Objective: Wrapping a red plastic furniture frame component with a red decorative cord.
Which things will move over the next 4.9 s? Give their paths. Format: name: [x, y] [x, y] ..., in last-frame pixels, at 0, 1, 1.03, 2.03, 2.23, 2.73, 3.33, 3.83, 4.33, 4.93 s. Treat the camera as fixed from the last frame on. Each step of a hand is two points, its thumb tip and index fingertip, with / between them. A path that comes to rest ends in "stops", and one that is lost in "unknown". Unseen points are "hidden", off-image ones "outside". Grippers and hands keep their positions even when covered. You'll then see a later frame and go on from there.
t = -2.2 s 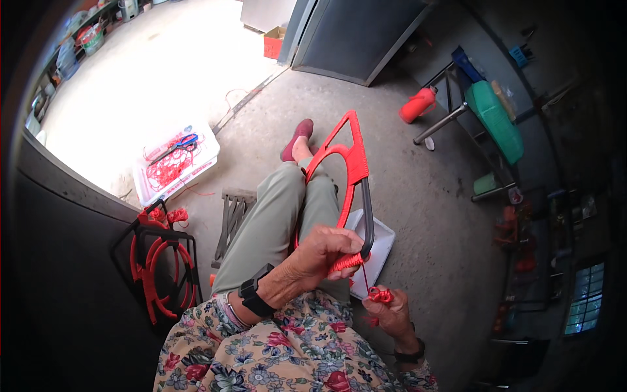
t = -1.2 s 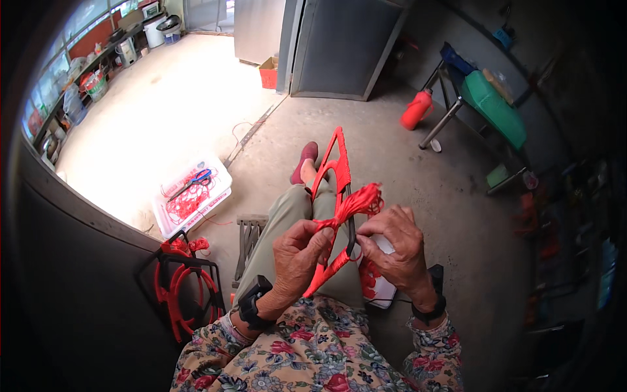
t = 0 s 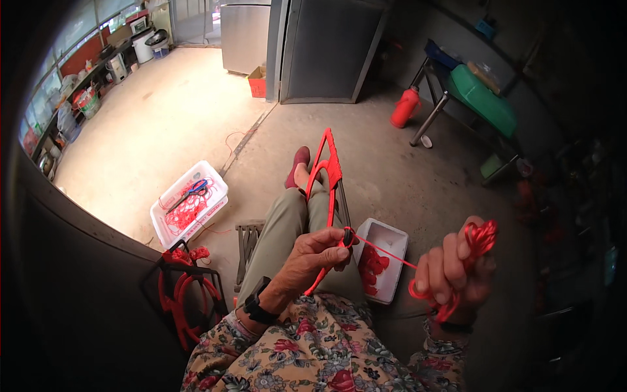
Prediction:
black frame partly wrapped in red cord: [332, 204] [331, 201] [328, 200] [321, 207] [324, 206] [322, 207] [319, 208] [322, 203] stops
bundle of red cord: [476, 245] [330, 300] [333, 300] [359, 255] [326, 229] [314, 220] [457, 227] [406, 294] [389, 298] [400, 213]
left hand: [344, 252]/[351, 241] [348, 259]/[342, 240] [345, 257]/[338, 238] [304, 218]/[306, 221] [311, 221]/[309, 220] [301, 218]/[296, 218] [305, 242]/[314, 238] [337, 253]/[345, 236] [333, 240]/[347, 249] [324, 227]/[336, 226]
right hand: [489, 252]/[461, 243] [322, 312]/[330, 297] [325, 311]/[333, 296] [363, 265]/[360, 245] [336, 244]/[336, 217] [339, 223]/[348, 213] [466, 239]/[447, 235] [399, 303]/[405, 314] [384, 303]/[393, 313] [396, 224]/[399, 219]

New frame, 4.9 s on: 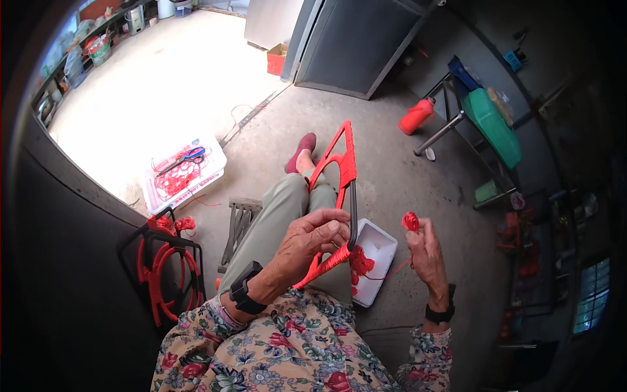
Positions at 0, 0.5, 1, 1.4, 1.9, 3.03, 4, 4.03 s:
bundle of red cord: [410, 223] [346, 198] [375, 218] [498, 301] [438, 357] [347, 229] [348, 214] [348, 216]
left hand: [340, 225]/[350, 225] [330, 198]/[328, 194] [344, 237]/[347, 229] [351, 263]/[357, 244] [355, 262]/[358, 245] [332, 220]/[334, 221] [342, 206]/[339, 204] [343, 204]/[340, 200]
right hand: [405, 234]/[407, 228] [368, 217]/[372, 201] [375, 232]/[379, 217] [494, 306]/[479, 314] [387, 353]/[393, 347] [362, 236]/[370, 229] [359, 226]/[361, 202] [362, 226]/[365, 204]

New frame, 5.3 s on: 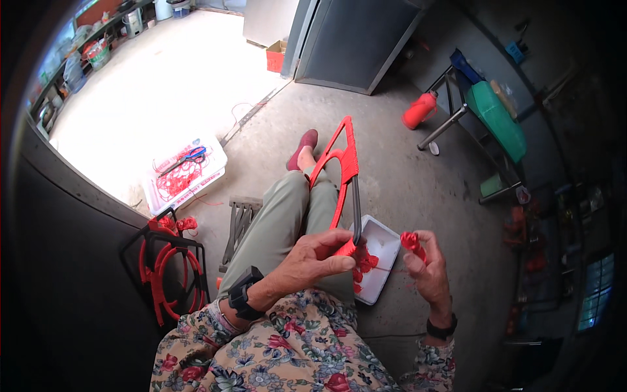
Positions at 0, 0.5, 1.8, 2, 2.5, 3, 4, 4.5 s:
bundle of red cord: [412, 244] [354, 193] [399, 269] [423, 285] [348, 315] [517, 232] [338, 210] [503, 189]
left hand: [354, 259]/[359, 244] [331, 199]/[333, 193] [365, 263]/[367, 246] [365, 263]/[366, 244] [364, 258]/[359, 233] [339, 226]/[338, 231] [330, 212]/[331, 215] [332, 235]/[338, 232]
right hand: [405, 256]/[407, 245] [367, 207]/[367, 190] [389, 280]/[392, 271] [379, 294]/[386, 295] [335, 316]/[346, 307] [562, 214]/[551, 221] [370, 221]/[372, 201] [506, 195]/[496, 211]

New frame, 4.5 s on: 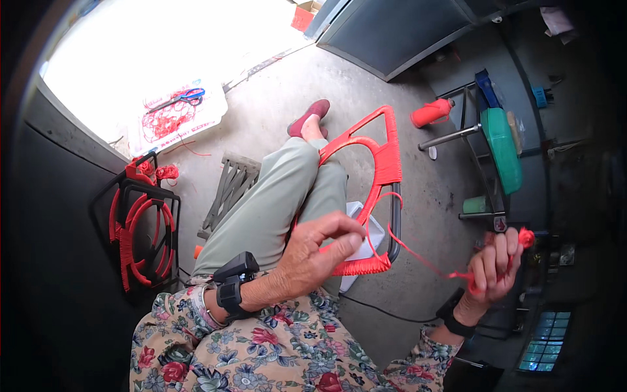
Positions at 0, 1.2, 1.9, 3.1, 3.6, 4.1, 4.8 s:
black frame partly wrapped in red cord: [372, 196] [380, 195] [375, 192] [376, 190] [377, 193] [400, 211] [383, 199]
bundle of red cord: [522, 240] [410, 262] [426, 305] [378, 262] [360, 219] [383, 250] [433, 282]
left hand: [363, 240]/[365, 235] [386, 276]/[389, 259] [382, 274]/[378, 253] [367, 224]/[362, 232] [356, 221]/[348, 223] [381, 239]/[370, 241] [375, 268]/[378, 253]
right hand: [522, 245]/[510, 256] [389, 266]/[381, 247] [402, 322]/[403, 330] [379, 273]/[384, 262] [364, 239]/[377, 217] [372, 268]/[380, 240] [430, 286]/[430, 282]

